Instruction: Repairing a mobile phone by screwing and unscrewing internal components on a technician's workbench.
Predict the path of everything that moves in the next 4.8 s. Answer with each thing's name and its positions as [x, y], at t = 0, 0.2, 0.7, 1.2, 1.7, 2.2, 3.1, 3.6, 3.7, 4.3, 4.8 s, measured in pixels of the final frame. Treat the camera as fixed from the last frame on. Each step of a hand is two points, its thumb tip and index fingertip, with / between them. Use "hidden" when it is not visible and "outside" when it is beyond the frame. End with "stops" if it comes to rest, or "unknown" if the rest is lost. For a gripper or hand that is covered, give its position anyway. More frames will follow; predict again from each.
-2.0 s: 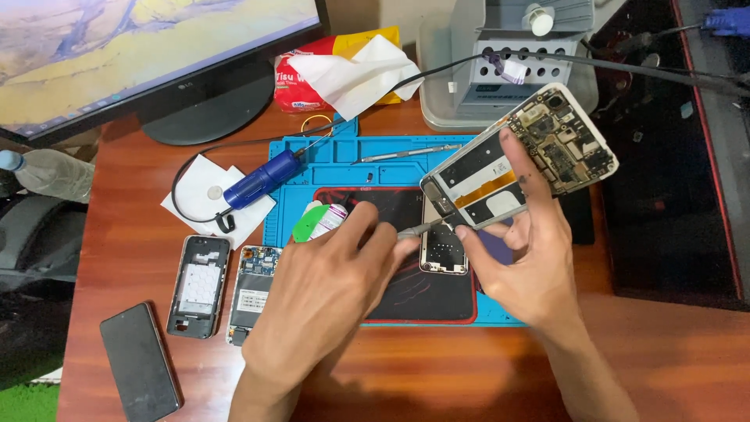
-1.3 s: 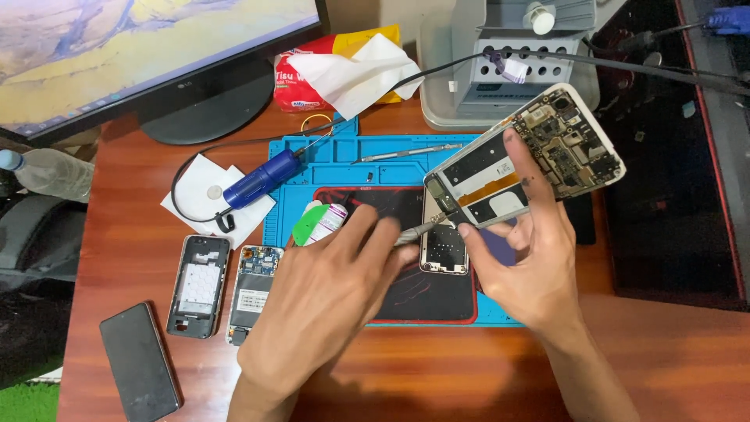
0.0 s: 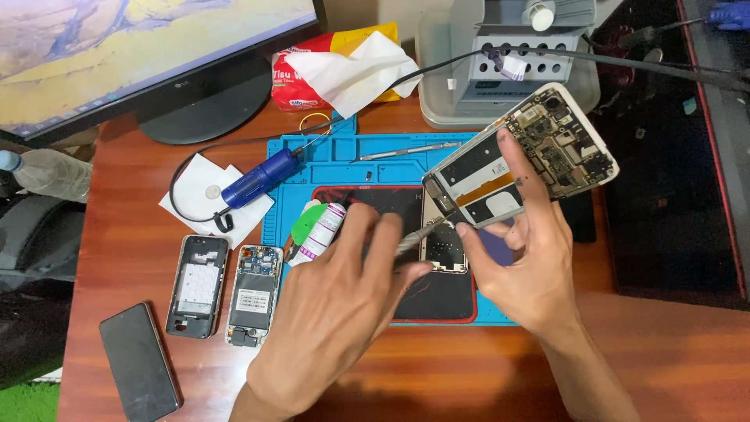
opened white smartphone with exposed circuit board: [520, 159] [517, 162] [517, 161] [527, 160] [539, 160] [538, 164] [548, 160] [545, 160] [553, 159] [540, 157] [528, 158]
silver precision screwdriver: [411, 240] [418, 237] [414, 234] [413, 232] [416, 232] [424, 233] [433, 228] [434, 225] [440, 224] [422, 228] [432, 220]
left hand: [428, 263]/[391, 233] [375, 264]/[398, 253] [413, 248]/[390, 244] [419, 244]/[380, 250] [424, 244]/[384, 255] [428, 246]/[394, 257] [432, 241]/[404, 251] [401, 222]/[414, 238] [391, 232]/[420, 224] [430, 238]/[390, 246] [394, 226]/[404, 240]
right hand: [465, 227]/[504, 140] [463, 228]/[499, 144] [469, 222]/[503, 143] [474, 223]/[514, 141] [483, 224]/[527, 142] [484, 225]/[524, 146] [491, 225]/[532, 143] [494, 223]/[528, 145] [494, 221]/[536, 142] [488, 223]/[526, 140] [485, 217]/[511, 137]

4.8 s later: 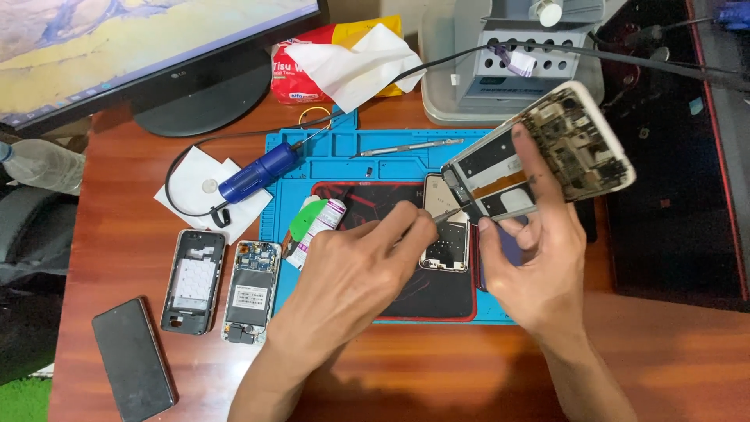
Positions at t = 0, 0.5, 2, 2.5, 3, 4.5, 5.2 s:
opened white smartphone with exposed circuit board: [538, 157] [519, 169] [516, 186] [518, 186] [532, 182] [571, 148] [564, 152]
silver precision screwdriver: [438, 219] [425, 224] [434, 232] [433, 235] [413, 238] [417, 238] [437, 242]
left hand: [399, 225]/[409, 239] [419, 236]/[403, 225] [425, 239]/[409, 234] [429, 248]/[399, 245] [401, 251]/[385, 237] [409, 251]/[396, 240] [431, 252]/[408, 253]
right hand: [492, 217]/[522, 135] [476, 229]/[490, 156] [468, 227]/[469, 213] [478, 219]/[475, 220] [488, 217]/[499, 217] [506, 217]/[545, 129] [512, 209]/[540, 134]

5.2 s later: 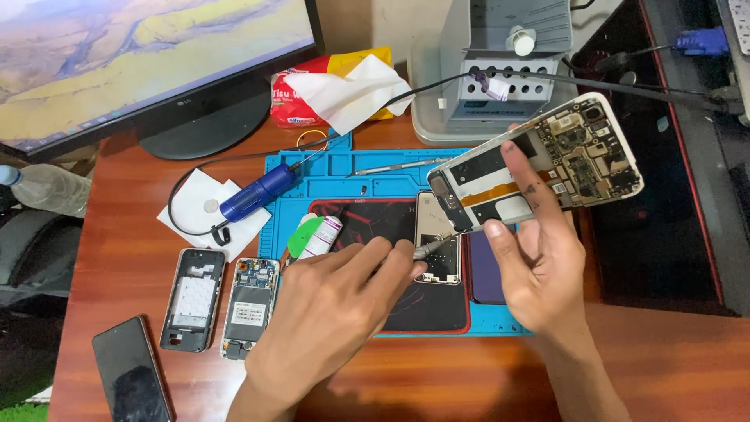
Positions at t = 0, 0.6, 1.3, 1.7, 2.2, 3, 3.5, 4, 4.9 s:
opened white smartphone with exposed circuit board: [536, 168] [525, 172] [525, 168] [530, 167] [526, 168] [515, 171] [516, 170] [518, 165] [481, 222]
silver precision screwdriver: [424, 251] [426, 245] [418, 242] [431, 238] [418, 240] [428, 236] [417, 239] [418, 237] [413, 241]
left hand: [419, 260]/[397, 262] [410, 269]/[409, 228] [426, 257]/[386, 253] [425, 250]/[405, 255] [429, 255]/[390, 252] [389, 255]/[405, 256] [424, 252]/[390, 249] [417, 245]/[388, 253] [403, 249]/[380, 252]
right hand: [493, 220]/[514, 152] [490, 222]/[498, 157] [490, 217]/[500, 154] [495, 213]/[507, 152] [492, 214]/[503, 152] [483, 215]/[491, 157] [483, 215]/[492, 155] [483, 216]/[496, 154] [451, 238]/[450, 227]

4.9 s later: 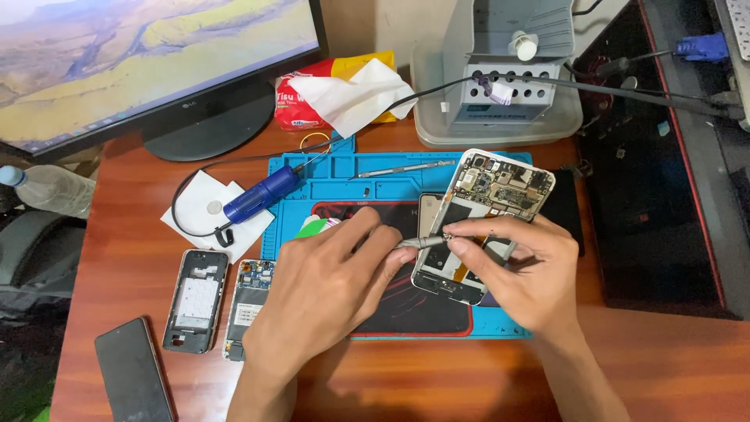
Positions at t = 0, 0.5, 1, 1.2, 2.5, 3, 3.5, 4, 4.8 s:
opened white smartphone with exposed circuit board: [484, 224] [490, 220] [498, 208] [497, 208] [494, 210] [495, 213] [501, 213] [551, 173] [550, 175]
silver precision screwdriver: [417, 243] [423, 239] [412, 234] [409, 235] [405, 233] [410, 235] [425, 236] [403, 241] [424, 231]
left hand: [408, 250]/[385, 253] [415, 247]/[395, 244] [402, 242]/[377, 249] [396, 241]/[375, 246] [391, 238]/[369, 249] [395, 241]/[377, 246] [420, 249]/[406, 235] [399, 252]/[382, 244] [374, 263]/[408, 227]
right hand: [454, 240]/[454, 229] [468, 229]/[463, 227] [483, 216]/[483, 216] [479, 219]/[480, 216] [473, 222]/[479, 204] [478, 218]/[481, 216] [496, 216]/[502, 211] [511, 211]/[559, 148] [511, 211]/[557, 152]

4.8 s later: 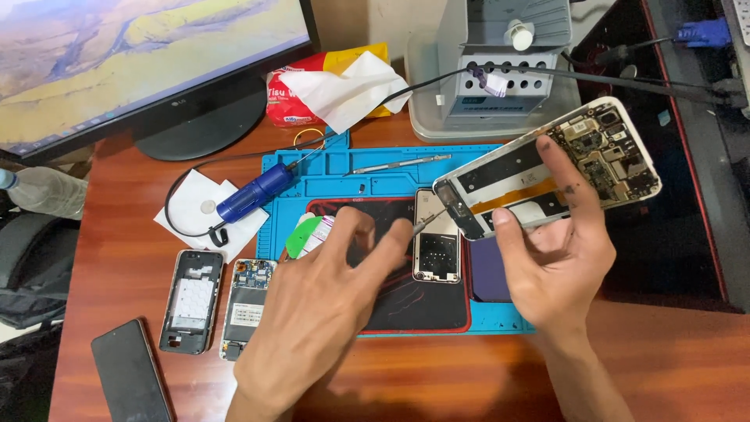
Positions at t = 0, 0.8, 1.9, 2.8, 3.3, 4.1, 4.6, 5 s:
opened white smartphone with exposed circuit board: [545, 170] [536, 173] [486, 208] [488, 217] [495, 214] [494, 209] [490, 208] [512, 178]
silver precision screwdriver: [416, 230] [409, 229] [396, 244] [420, 252] [415, 246] [406, 244] [399, 244] [392, 258]
left hand: [366, 264]/[400, 226] [403, 251]/[388, 232] [385, 256]/[368, 245] [413, 263]/[386, 265] [402, 258]/[380, 264] [391, 256]/[370, 261] [392, 256]/[380, 243] [385, 266]/[356, 283]
right hand: [505, 208]/[552, 147] [498, 206]/[537, 149] [452, 255]/[466, 191] [465, 236]/[464, 234] [477, 225]/[473, 226] [478, 221]/[476, 222] [469, 220]/[464, 223] [498, 205]/[504, 151]

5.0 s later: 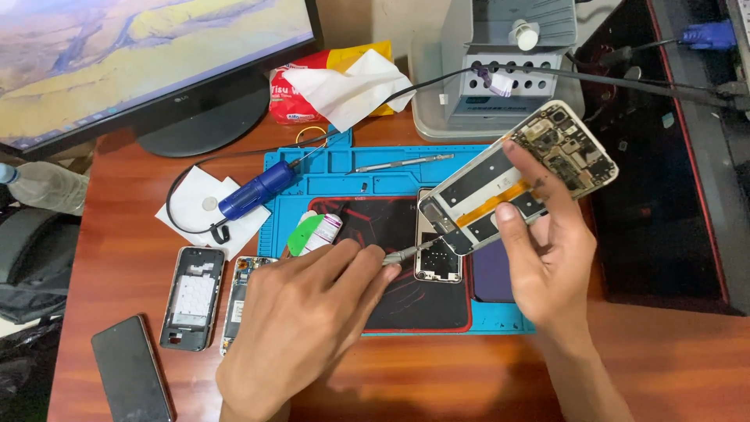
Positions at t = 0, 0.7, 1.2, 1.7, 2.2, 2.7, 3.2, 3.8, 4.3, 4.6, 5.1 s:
opened white smartphone with exposed circuit board: [518, 178] [521, 178] [522, 174] [524, 174] [524, 173] [488, 217] [486, 221] [493, 217] stops
silver precision screwdriver: [398, 257] [403, 252] [402, 249] [412, 243] [416, 240] [412, 239] [418, 240] [405, 239] [417, 242] [414, 246] [402, 243]
left hand: [391, 265]/[362, 281] [423, 273]/[377, 266] [422, 264]/[376, 262] [409, 250]/[383, 262] [412, 250]/[386, 256] [388, 238]/[392, 231] [400, 242]/[396, 234] [378, 243]/[380, 231] [400, 248]/[397, 234] [411, 256]/[387, 259] [395, 252]/[377, 244]
right hand: [504, 206]/[511, 152] [505, 205]/[512, 153] [507, 203]/[514, 150] [507, 202]/[515, 152] [510, 203]/[517, 152] [465, 244]/[463, 216] [463, 233]/[460, 229] [482, 224]/[475, 220] [464, 230]/[460, 230] [470, 224]/[466, 225] [476, 223]/[477, 222]

